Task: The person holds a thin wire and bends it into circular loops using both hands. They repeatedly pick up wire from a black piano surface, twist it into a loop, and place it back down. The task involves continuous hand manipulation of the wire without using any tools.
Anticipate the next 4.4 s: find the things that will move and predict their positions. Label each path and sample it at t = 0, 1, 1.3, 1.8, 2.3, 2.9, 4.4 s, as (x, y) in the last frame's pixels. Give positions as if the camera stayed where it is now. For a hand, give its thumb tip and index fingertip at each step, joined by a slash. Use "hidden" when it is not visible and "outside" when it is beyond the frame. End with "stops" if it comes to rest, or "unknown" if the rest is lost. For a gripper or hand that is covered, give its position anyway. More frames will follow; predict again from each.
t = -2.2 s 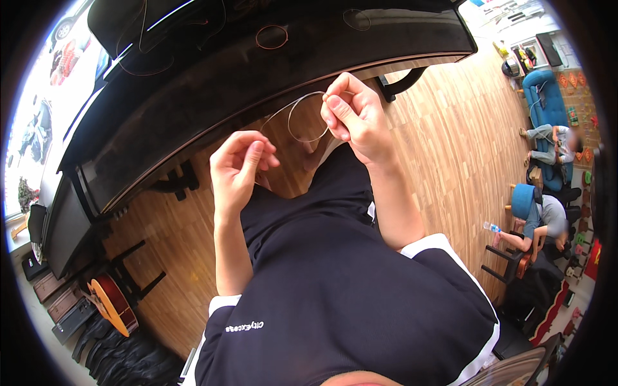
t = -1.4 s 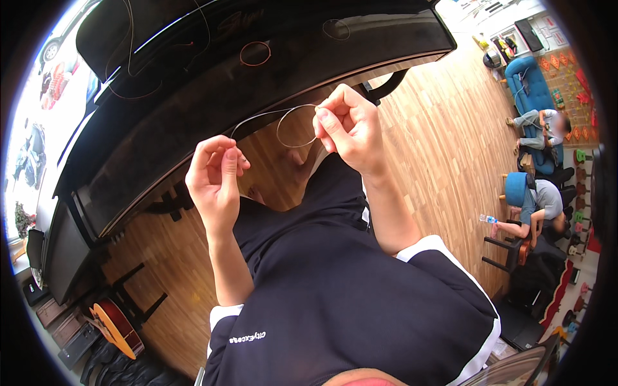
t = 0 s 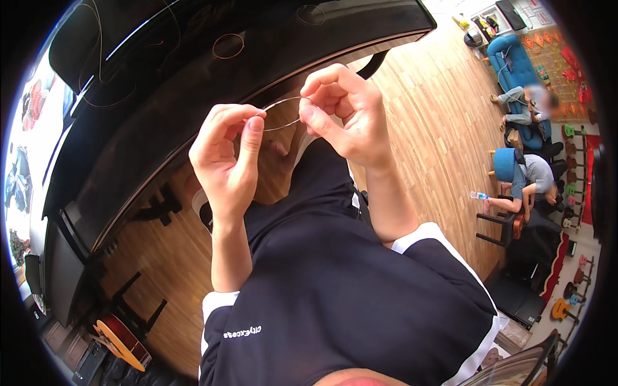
thin silver wire: (282, 112) (274, 135) (283, 129) (280, 140) (278, 117) (270, 115) (259, 130)
left hand: (259, 118)/(261, 113) (260, 132)/(262, 123) (264, 136)/(269, 129) (272, 120)/(276, 118) (259, 117)/(266, 109) (240, 105)/(239, 82) (246, 112)/(249, 105)
right hand: (305, 104)/(311, 99) (295, 114)/(305, 113) (298, 117)/(306, 119) (288, 152)/(291, 149) (303, 106)/(285, 126) (289, 95)/(278, 99) (271, 110)/(266, 110)

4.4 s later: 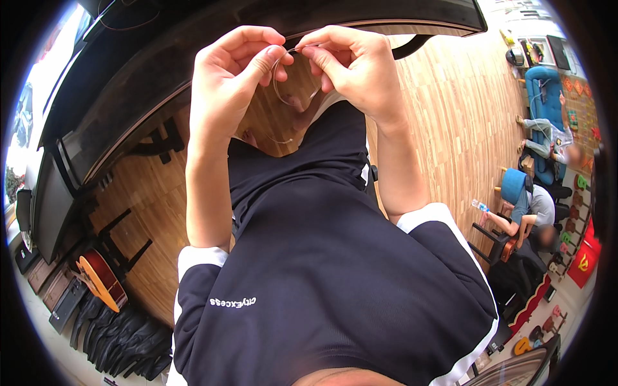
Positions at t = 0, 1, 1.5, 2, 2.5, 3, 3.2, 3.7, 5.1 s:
thin silver wire: (290, 69) (293, 59) (279, 64) (252, 79) (249, 66) (393, 61) (399, 68) (402, 77) (292, 21)
left hand: (281, 46)/(285, 40) (259, 56)/(261, 48) (141, 137)/(191, 103) (241, 82)/(243, 76) (220, 72)/(224, 73) (360, 40)/(365, 53) (356, 48)/(370, 60) (346, 47)/(368, 64) (259, 22)/(281, 44)
right hand: (308, 52)/(302, 51) (322, 45)/(315, 45) (313, 46)/(303, 45) (275, 73)/(266, 57) (280, 69)/(273, 72) (423, 77)/(418, 72) (430, 90)/(424, 85) (439, 113)/(431, 109) (342, 9)/(337, 1)

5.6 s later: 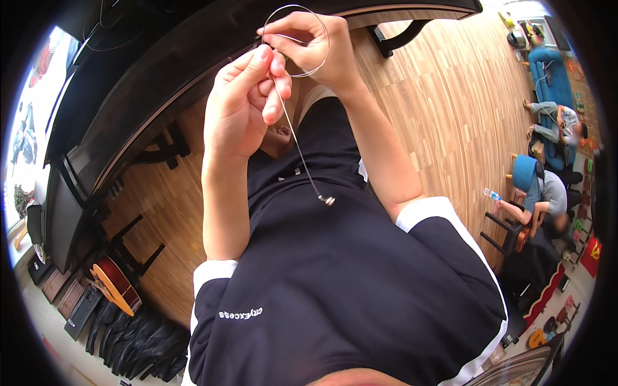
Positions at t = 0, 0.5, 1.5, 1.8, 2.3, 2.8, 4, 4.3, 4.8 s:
thin silver wire: (294, 42) (260, 49) (250, 63) (267, 75) (269, 76) (223, 77) (231, 100) (243, 113) (246, 106)
left hand: (254, 47)/(274, 70) (244, 56)/(264, 72) (228, 57)/(247, 70) (234, 64)/(238, 69) (250, 69)/(245, 78) (201, 74)/(218, 93) (207, 91)/(212, 100) (214, 100)/(219, 111) (215, 94)/(226, 103)
right hand: (271, 40)/(265, 33) (278, 43)/(276, 38) (268, 114)/(269, 103) (275, 100)/(264, 59) (301, 75)/(297, 45) (330, 78)/(314, 64) (307, 148)/(296, 144) (281, 104)/(278, 96) (271, 100)/(267, 97)

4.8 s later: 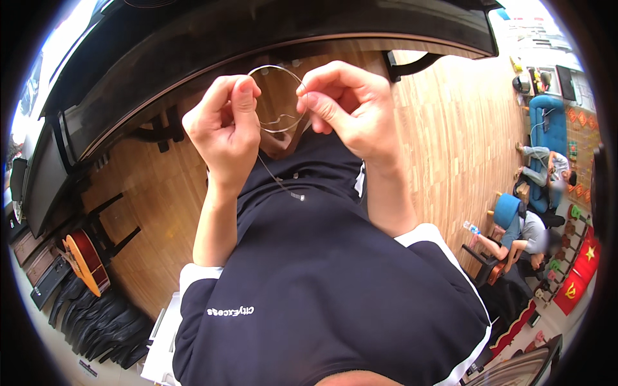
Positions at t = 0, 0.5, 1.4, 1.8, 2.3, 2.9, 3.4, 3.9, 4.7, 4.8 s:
thin silver wire: (277, 98) (272, 81) (301, 92) (281, 95) (268, 75) (282, 97) (267, 75) (261, 68) (271, 72) (271, 71)
left hand: (248, 79)/(256, 91) (260, 78)/(260, 82) (255, 107)/(260, 104) (256, 104)/(258, 104) (263, 102)/(281, 99) (270, 101)/(282, 106) (241, 88)/(261, 97) (230, 76)/(244, 82) (238, 94)/(257, 87) (243, 92)/(262, 75)
right hand: (304, 99)/(302, 95) (290, 104)/(282, 97) (334, 63)/(317, 63) (297, 79)/(285, 80) (285, 86)/(285, 80) (290, 103)/(287, 78) (293, 81)/(290, 82) (279, 93)/(274, 92) (303, 72)/(295, 73) (303, 70)/(296, 70)

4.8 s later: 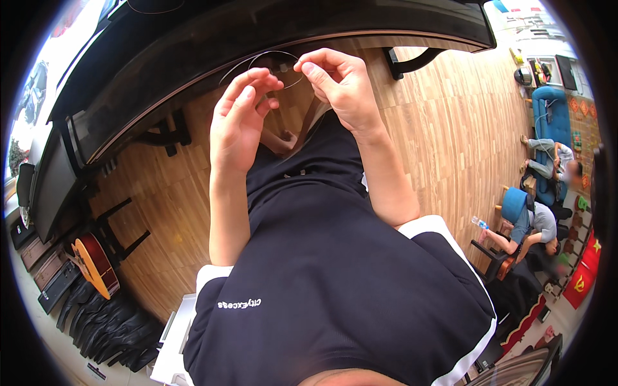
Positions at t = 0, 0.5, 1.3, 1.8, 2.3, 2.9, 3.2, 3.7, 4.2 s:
thin silver wire: (274, 69) (280, 73) (256, 65) (264, 64) (266, 70) (259, 78) (269, 83) (270, 78) (255, 72)
left hand: (248, 90)/(265, 74) (235, 74)/(236, 57) (227, 75)/(239, 82) (207, 72)/(224, 79) (236, 75)/(238, 79) (237, 71)/(236, 75) (250, 79)/(251, 80) (239, 78)/(243, 79) (229, 77)/(232, 80)
right hand: (304, 68)/(297, 68) (318, 56)/(313, 59) (289, 65)/(280, 70) (299, 60)/(290, 59) (296, 65)/(288, 65) (282, 70)/(279, 70) (276, 75)/(276, 77) (327, 48)/(341, 69) (376, 45)/(364, 64)

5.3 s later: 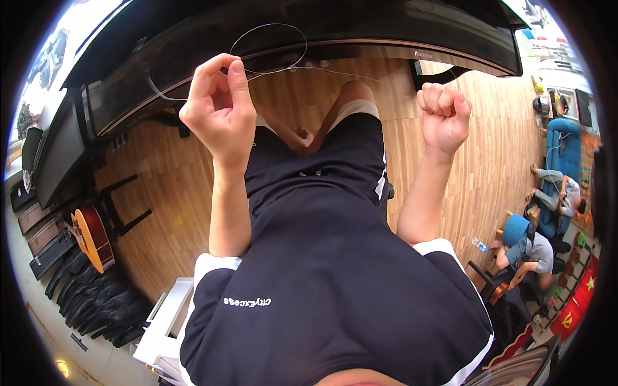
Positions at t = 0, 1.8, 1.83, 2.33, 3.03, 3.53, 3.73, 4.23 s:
thin silver wire: (269, 51) (336, 112) (335, 115) (325, 119) (277, 95) (352, 138) (307, 111) (278, 52)
left hand: (239, 60)/(238, 61) (307, 110)/(313, 110) (307, 110)/(314, 111) (312, 109)/(315, 111) (263, 108)/(262, 110) (271, 124)/(268, 122) (235, 105)/(236, 109) (116, 102)/(125, 99)
right hand: (460, 92)/(448, 116) (354, 84)/(346, 103) (348, 87)/(341, 108) (327, 111)/(325, 115) (477, 94)/(466, 88) (444, 91)/(436, 104) (435, 108)/(423, 116) (517, 123)/(500, 113)

